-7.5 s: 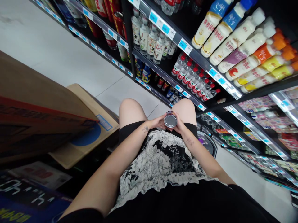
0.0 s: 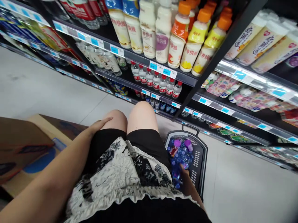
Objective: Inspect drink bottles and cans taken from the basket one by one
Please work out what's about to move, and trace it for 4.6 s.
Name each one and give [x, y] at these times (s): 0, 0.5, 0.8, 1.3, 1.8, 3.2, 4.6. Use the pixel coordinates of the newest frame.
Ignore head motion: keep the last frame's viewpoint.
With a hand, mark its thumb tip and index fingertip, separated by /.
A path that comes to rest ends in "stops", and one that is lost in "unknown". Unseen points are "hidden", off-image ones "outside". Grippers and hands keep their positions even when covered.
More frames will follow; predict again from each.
small Ganten water bottle: hidden hidden hidden [161, 127] [107, 140] [106, 144] [107, 139]

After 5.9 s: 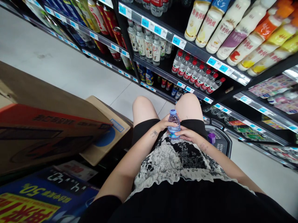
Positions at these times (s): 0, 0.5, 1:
left hand: [177, 126]/[178, 116] [177, 126]/[178, 116] [172, 110]/[171, 110]
right hand: [174, 135]/[170, 127] [175, 134]/[170, 128] [176, 126]/[173, 120]

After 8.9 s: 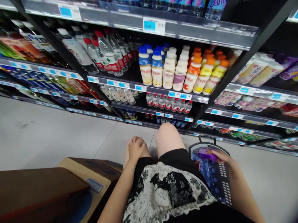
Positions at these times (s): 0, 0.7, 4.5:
purple drink cup: [205, 154] [160, 172] [153, 154]
left hand: [144, 142]/[143, 137] [143, 162]/[161, 165] [146, 150]/[167, 165]
right hand: [210, 149]/[211, 155] [160, 165]/[158, 159] [155, 163]/[156, 162]

